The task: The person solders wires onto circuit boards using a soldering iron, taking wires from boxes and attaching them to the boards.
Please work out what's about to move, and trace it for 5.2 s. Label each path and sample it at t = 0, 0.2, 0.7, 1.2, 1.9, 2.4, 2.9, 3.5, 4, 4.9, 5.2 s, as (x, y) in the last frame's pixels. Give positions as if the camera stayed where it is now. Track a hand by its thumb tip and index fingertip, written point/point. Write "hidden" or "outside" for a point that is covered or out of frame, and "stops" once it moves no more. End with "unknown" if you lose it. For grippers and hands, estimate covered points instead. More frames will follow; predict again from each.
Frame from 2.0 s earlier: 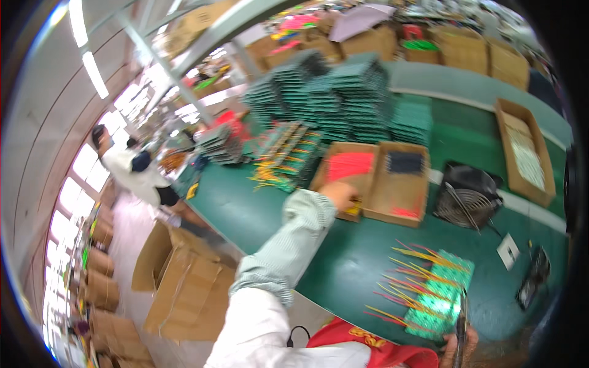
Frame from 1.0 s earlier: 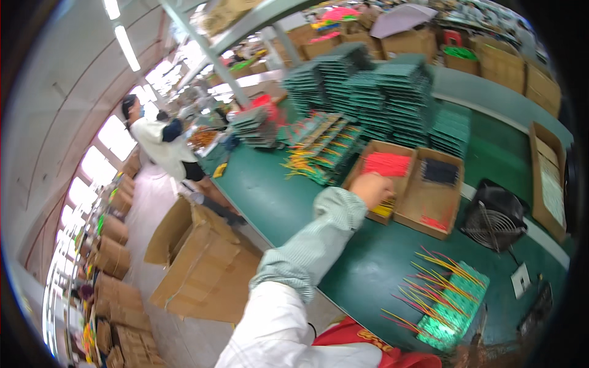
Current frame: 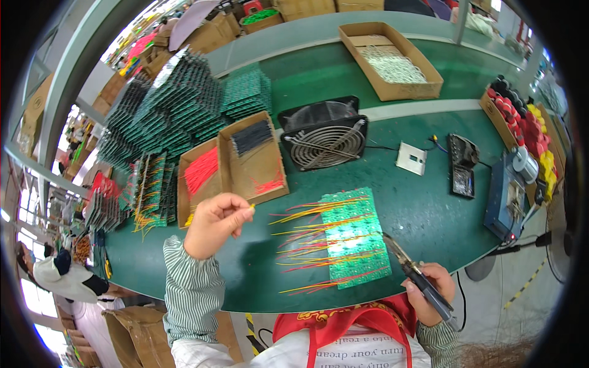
soldering iron with grey handle: (421, 282) (421, 288) (423, 302) (419, 300) (433, 300) (429, 296) (428, 295) (443, 294) (440, 292) (434, 264) (431, 256)
small bunch of yellow wires: (250, 208) (300, 241) (338, 281) (339, 279) (360, 276) (360, 275) (359, 275) (378, 272) (378, 270) hidden hidden
left hand: (248, 209)/(248, 208) (295, 245)/(293, 240) (347, 282)/(344, 279) (347, 281)/(344, 278) (359, 277)/(357, 273) (363, 276)/(359, 275) (364, 276)/(359, 274) (374, 276)/(372, 273) (374, 274)/(372, 271) (251, 189)/(248, 180) (255, 151)/(253, 145)
right hand: (406, 286)/(422, 272) (406, 291)/(420, 278) (405, 304)/(415, 295) (401, 302)/(410, 293) (416, 301)/(425, 293) (413, 298)/(422, 289) (413, 297)/(422, 290) (428, 295)/(438, 289) (425, 293)/(435, 287) (418, 265)/(426, 257) (415, 258)/(424, 251)

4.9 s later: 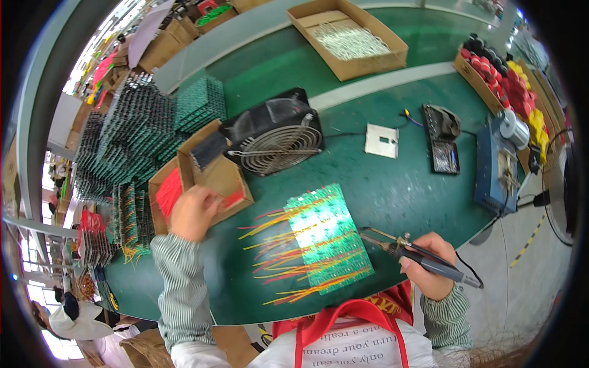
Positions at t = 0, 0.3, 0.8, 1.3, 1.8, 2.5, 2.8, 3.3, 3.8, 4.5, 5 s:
soldering iron with grey handle: (420, 259) (416, 251) (412, 242) (413, 246) (405, 244) (370, 231) (367, 227) (367, 227) (384, 224) (381, 224) (395, 218)
bunch of black wires: hidden (215, 142) (215, 143) (208, 154) (233, 178) (276, 218) (276, 218) (281, 216) (286, 214) (292, 214) (306, 208)
left hand: (217, 204)/(212, 196) (217, 161)/(214, 155) (216, 154)/(216, 152) (203, 166)/(202, 165) (228, 193)/(230, 189) (286, 223)/(280, 219) (286, 225)/(280, 221) unknown
right hand: (401, 263)/(411, 253) (398, 255)/(408, 245) (394, 245)/(404, 234) (396, 249)/(407, 240) (384, 247)/(391, 233) (345, 234)/(353, 224) (341, 232)/(348, 221) (343, 231)/(350, 221) (359, 227)/(366, 216) (359, 225)/(365, 216) (373, 220)/(379, 211)

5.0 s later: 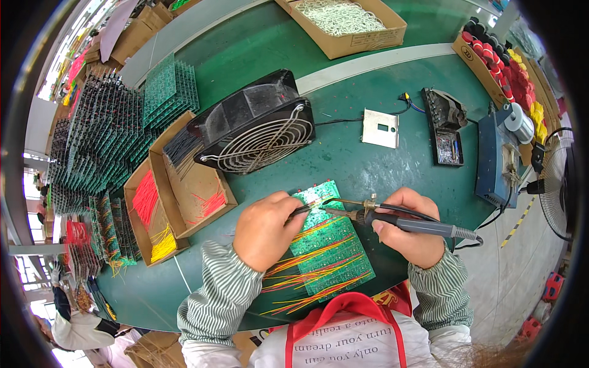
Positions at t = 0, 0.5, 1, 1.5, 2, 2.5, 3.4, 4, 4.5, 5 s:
soldering iron with grey handle: (401, 224) (398, 221) (415, 220) (410, 216) (418, 222) (384, 255) (391, 254) (391, 251) (390, 249) (407, 250)
bunch of black wires: (298, 211) (299, 210) (288, 187) (312, 200) (312, 201) (278, 244) (237, 233) (293, 238) (294, 237) (237, 219)
left hand: (303, 216)/(297, 208) (307, 213)/(300, 206) (285, 192)/(279, 187) (320, 204)/(314, 196) (317, 205)/(312, 198) (286, 248)/(281, 242) (251, 236)/(247, 229) (300, 241)/(294, 234) (301, 241)/(294, 233) (253, 223)/(248, 218)
right hand: (376, 226)/(382, 214) (374, 226)/(381, 214) (392, 223)/(400, 213) (389, 220)/(395, 209) (396, 226)/(402, 215) (362, 259)/(369, 247) (367, 259)/(374, 247) unknown

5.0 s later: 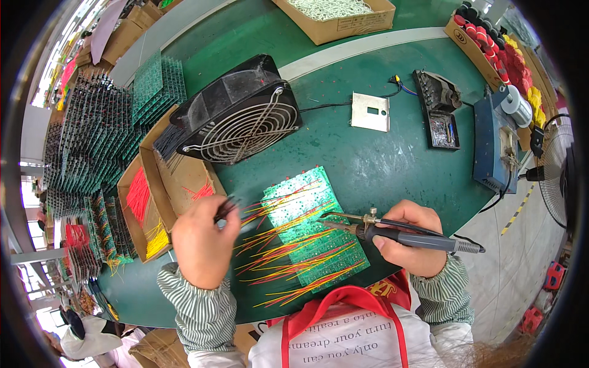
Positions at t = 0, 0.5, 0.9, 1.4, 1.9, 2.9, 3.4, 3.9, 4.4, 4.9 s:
soldering iron with grey handle: (401, 237) (402, 233) (407, 233) (418, 230) (415, 225) (424, 232) (401, 268) (379, 266) (391, 265) (396, 261)
bunch of black wires: (224, 211) (298, 219) (297, 219) (276, 207) (314, 208) (312, 209) (276, 256) (278, 254) (277, 256) (295, 248)
left hand: (240, 214)/(235, 208) (305, 223)/(299, 215) (305, 223)/(298, 216) (280, 207)/(273, 200) (320, 214)/(312, 207) (319, 215)/(312, 209) (279, 256)/(275, 248) (288, 257)/(280, 251) (281, 258)/(277, 252) (302, 250)/(296, 245)
right hand: (377, 241)/(386, 229) (378, 235)/(385, 224) (381, 236)/(389, 223) (394, 234)/(401, 221) (392, 229)/(399, 216) (400, 235)/(409, 222) (378, 271)/(386, 257) (353, 272)/(362, 259) (366, 271)/(375, 258) (372, 264)/(380, 253)

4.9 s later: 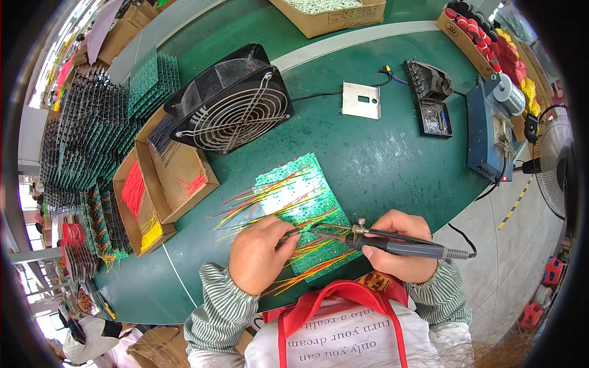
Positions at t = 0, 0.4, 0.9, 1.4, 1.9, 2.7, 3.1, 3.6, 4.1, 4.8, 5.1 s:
soldering iron with grey handle: (390, 246) (393, 244) (408, 242) (404, 238) (416, 238) (420, 231) (426, 247) (394, 275) (382, 268) (399, 269) (401, 264)
bunch of black wires: (288, 236) (287, 235) (297, 231) (302, 226) (289, 223) (315, 218) (274, 217) (282, 259) (283, 261) (250, 260) (293, 254)
left hand: (295, 237)/(289, 233) (295, 238)/(289, 233) (297, 234)/(291, 227) (308, 230)/(302, 224) (291, 224)/(285, 219) (323, 220)/(316, 214) (285, 225)/(281, 218) (287, 261)/(283, 257) (294, 262)/(288, 257) (254, 256)/(250, 252) (302, 255)/(297, 250)
right hand: (365, 249)/(374, 237) (367, 248)/(376, 237) (384, 245)/(392, 235) (380, 242)/(388, 231) (392, 241)/(401, 230) (397, 234)/(405, 224) (401, 250)/(411, 238) (368, 281)/(377, 267) (358, 274)/(365, 261) (374, 274)/(383, 262) (376, 270)/(386, 258)

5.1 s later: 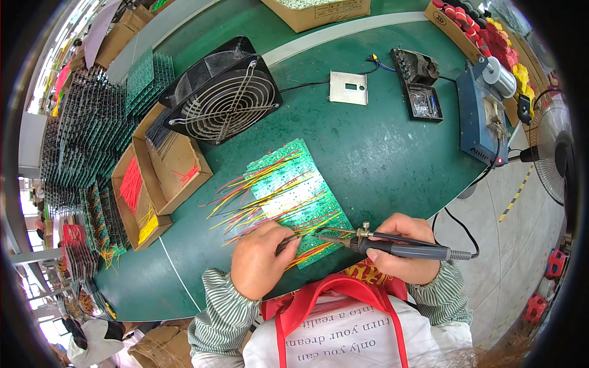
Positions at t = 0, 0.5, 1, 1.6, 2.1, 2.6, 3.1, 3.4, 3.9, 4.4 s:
soldering iron with grey handle: (395, 247) (392, 247) (410, 244) (409, 242) (424, 238) (420, 235) (428, 246) (416, 265) (386, 274) (392, 272)
bunch of black wires: (286, 241) (289, 242) (290, 236) (304, 233) (318, 225) (320, 223) (319, 223) (271, 245) (286, 266) (286, 266)
left hand: (295, 242)/(290, 237) (298, 242)/(293, 238) (289, 235)/(283, 232) (311, 235)/(304, 230) (318, 228)/(313, 223) (327, 224)/(322, 220) (324, 226)/(319, 220) (274, 249)/(268, 246) (296, 267)/(291, 263) (294, 268)/(289, 263)
right hand: (369, 253)/(379, 241) (367, 253)/(377, 241) (385, 248)/(395, 237) (384, 245)/(393, 233) (401, 241)/(410, 230) (397, 239)/(405, 227) (404, 248)/(414, 236) (391, 268)/(403, 257) (362, 281)/(371, 270) (366, 279)/(375, 266)

